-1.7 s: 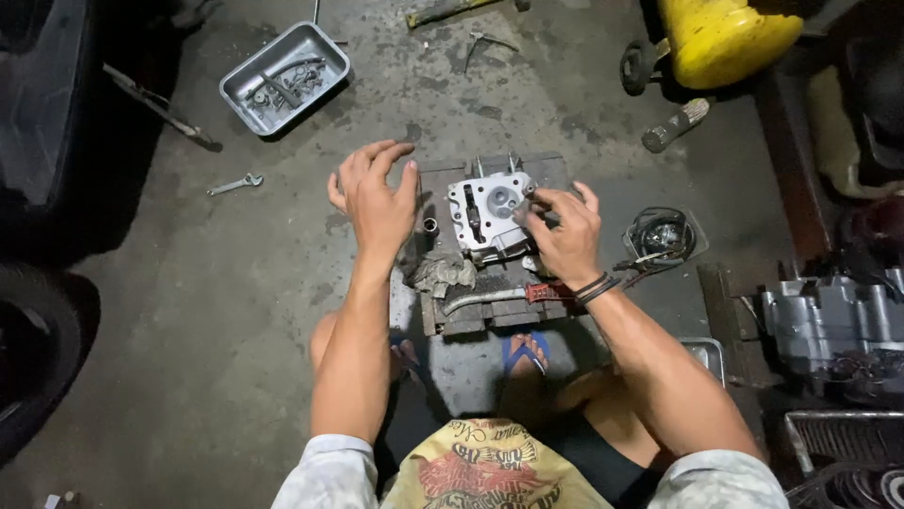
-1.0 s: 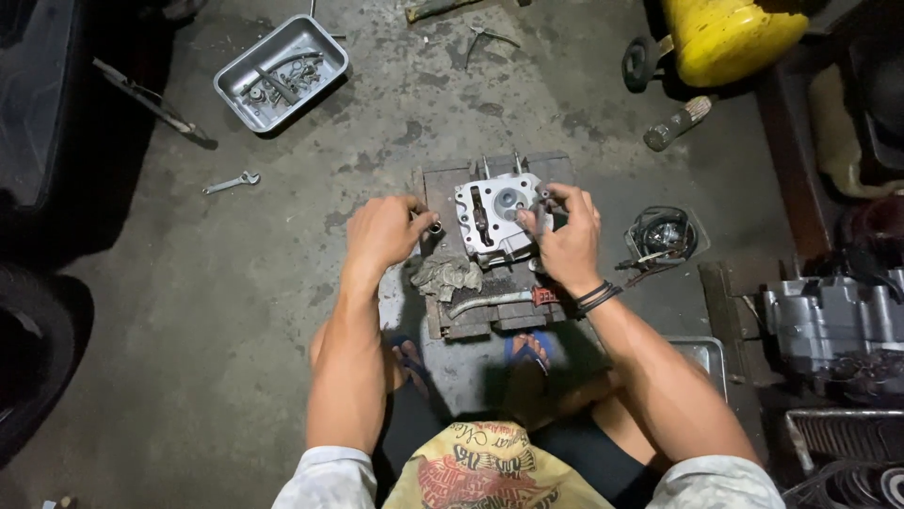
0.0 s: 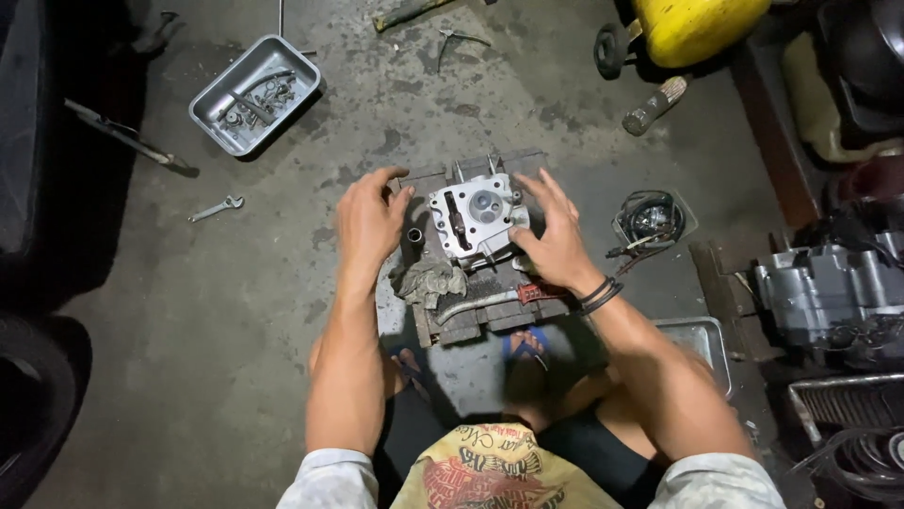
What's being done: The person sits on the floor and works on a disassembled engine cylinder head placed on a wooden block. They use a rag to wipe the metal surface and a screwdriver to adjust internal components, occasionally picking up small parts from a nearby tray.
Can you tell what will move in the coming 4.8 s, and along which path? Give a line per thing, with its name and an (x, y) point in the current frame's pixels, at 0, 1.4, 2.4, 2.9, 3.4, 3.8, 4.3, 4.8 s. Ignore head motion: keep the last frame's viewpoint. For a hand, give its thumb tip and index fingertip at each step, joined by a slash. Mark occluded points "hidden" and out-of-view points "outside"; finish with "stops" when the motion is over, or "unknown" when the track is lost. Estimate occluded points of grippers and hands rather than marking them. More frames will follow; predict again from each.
dirty grey rag: (429, 281) (429, 281) (429, 281) (444, 273) (428, 273) (398, 261) (293, 212) (324, 236)
red-handled wire brush: (499, 298) (499, 298) (499, 298) (499, 298) (499, 298) (495, 295) (500, 298) (636, 157)
left hand: (409, 191)/(401, 174) (424, 202)/(430, 188) (427, 243)/(410, 240) (421, 272)/(419, 260) (395, 256)/(393, 249) (363, 244)/(357, 234) (244, 206)/(247, 213) (301, 207)/(288, 224)
right hand: (512, 231)/(517, 178) (499, 213)/(515, 206) (503, 212)/(513, 208) (506, 213)/(513, 206) (546, 220)/(551, 205) (543, 300)/(540, 270) (549, 293)/(547, 263) (620, 193)/(628, 190)

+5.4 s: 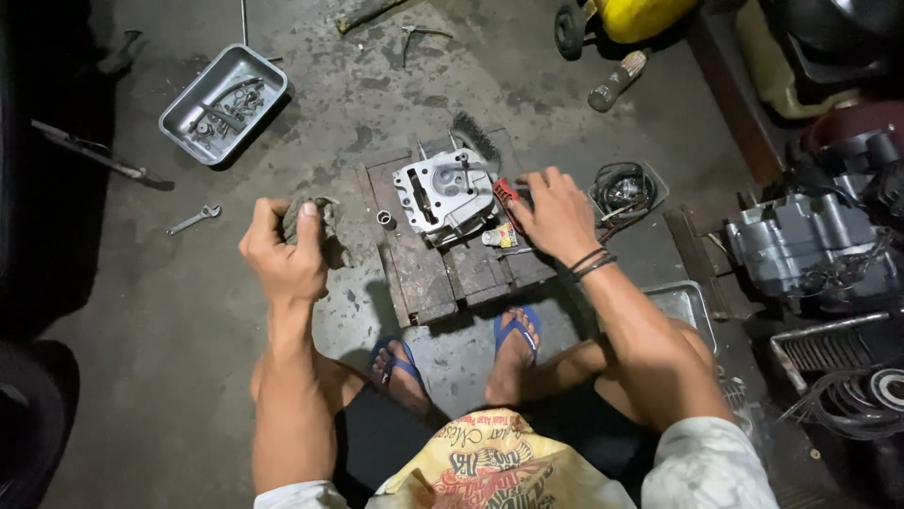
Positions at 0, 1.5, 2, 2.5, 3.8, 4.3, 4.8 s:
dirty grey rag: (311, 226) (447, 308) (511, 180) (486, 169) (621, 119) (471, 272) (453, 279)
red-handled wire brush: (493, 173) (474, 164) stops
left hand: (305, 201)/(299, 221) (421, 299)/(417, 291) (447, 224)/(456, 208) (410, 252)/(392, 242) (458, 281)/(435, 269) (474, 287)/(430, 295) (431, 296)/(423, 261)
right hand: (514, 208)/(526, 185) (411, 271)/(430, 263) (535, 174)/(541, 145) (492, 190)/(504, 157) (677, 124)/(668, 108) (477, 272)/(470, 249) (501, 192)/(497, 172)

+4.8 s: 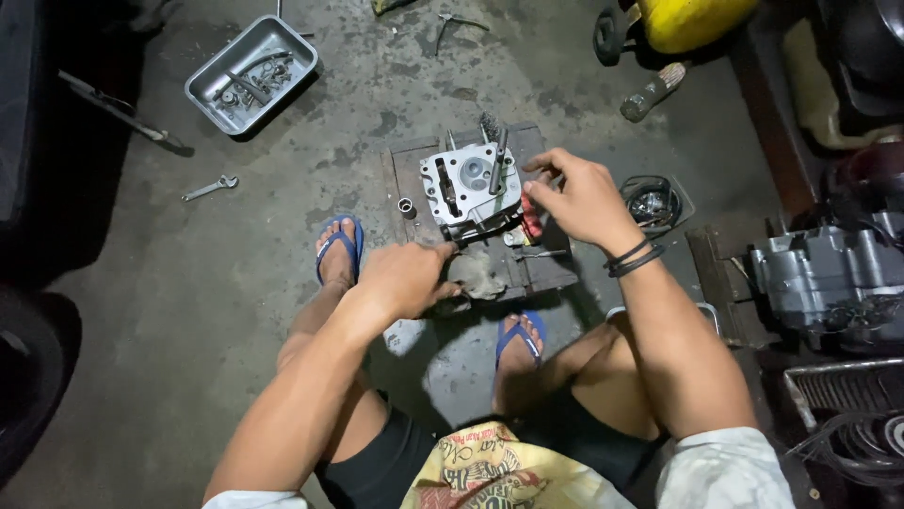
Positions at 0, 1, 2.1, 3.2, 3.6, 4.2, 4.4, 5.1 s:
metal T-handle tool: (497, 161) (501, 152) (506, 154) (507, 140) (509, 149) stops
left hand: (450, 288)/(445, 252) (472, 258)/(466, 241) (473, 219)/(459, 215) (446, 209)/(438, 192) (438, 202)/(432, 193) (416, 187)/(417, 180) (415, 190)/(416, 180) (420, 195)/(439, 142)
right hand: (532, 190)/(530, 170) (508, 168)/(509, 137) (498, 167)/(509, 151) (504, 170)/(513, 152) (499, 161)/(512, 139) (516, 165)/(520, 119) (516, 168)/(508, 133) (489, 173)/(501, 149)

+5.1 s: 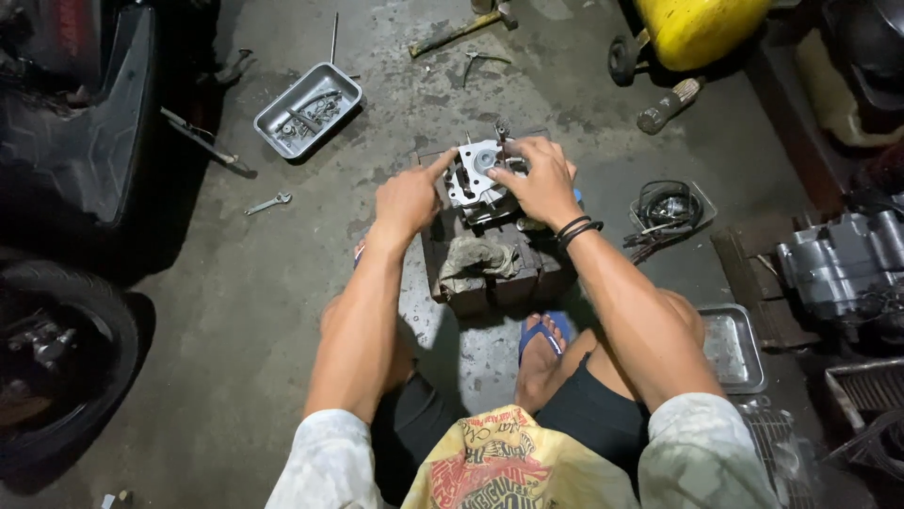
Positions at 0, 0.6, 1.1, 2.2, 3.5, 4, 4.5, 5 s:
dirty grey rag: (479, 257) (479, 257) (468, 236) (491, 244) (482, 240) (470, 245) (468, 261) (469, 269)
left hand: (433, 197)/(449, 151) (453, 227)/(436, 216) (432, 227)/(429, 225) (480, 209)/(461, 165) (486, 246)/(460, 246) (464, 249)/(443, 245) (454, 238)/(449, 248) (453, 245)/(454, 251)
right hand: (493, 175)/(504, 155) (504, 185)/(512, 149) (512, 172)/(521, 146) (505, 227)/(509, 221) (489, 225)/(483, 215) (498, 236)/(499, 233) (537, 165)/(534, 154) (504, 167)/(509, 160)

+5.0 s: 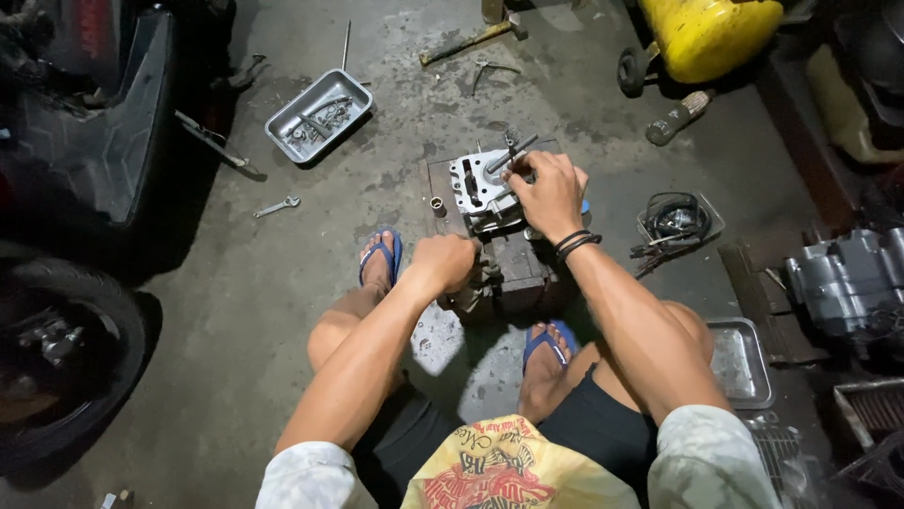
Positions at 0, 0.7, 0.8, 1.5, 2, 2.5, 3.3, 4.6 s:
right hand: (513, 178)/(518, 171) (514, 176)/(521, 168) (516, 177)/(518, 169) (514, 176)/(520, 163) (517, 181)/(517, 154) (503, 182)/(517, 163) (509, 181)/(521, 157) (554, 171)/(537, 135)

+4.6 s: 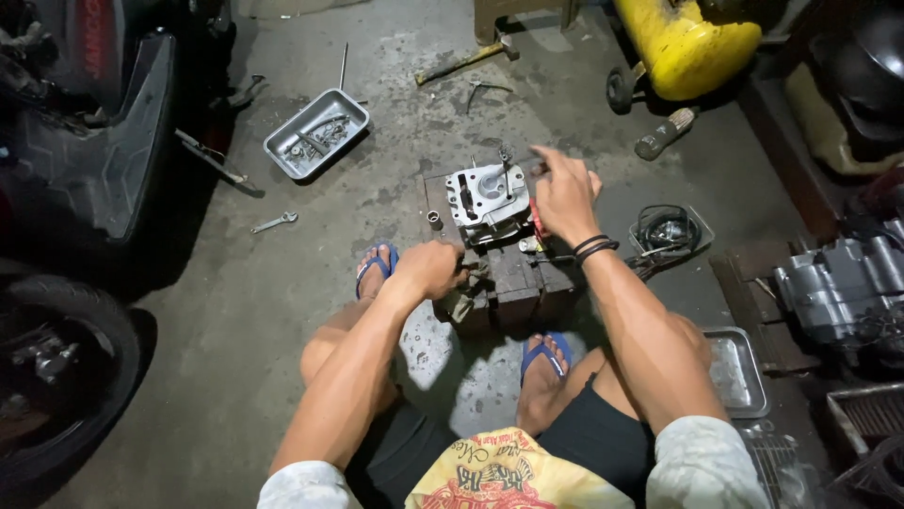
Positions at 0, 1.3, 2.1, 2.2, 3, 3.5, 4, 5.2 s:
dirty grey rag: (468, 284) (495, 268) (524, 238) (520, 239) (580, 201) (579, 139) hidden hidden
left hand: (464, 271)/(450, 269) (472, 259)/(466, 256) (465, 230)/(481, 209) (448, 230)/(474, 206) (474, 274)/(478, 270) (483, 282)/(486, 258) (485, 286)/(493, 239) (469, 283)/(485, 239)
right hand: (547, 185)/(531, 150) (530, 225)/(526, 198) (537, 208)/(528, 196) (539, 207)/(533, 199) (640, 131)/(632, 142) (570, 142)/(574, 128) (526, 193)/(516, 182) (553, 195)/(547, 190)

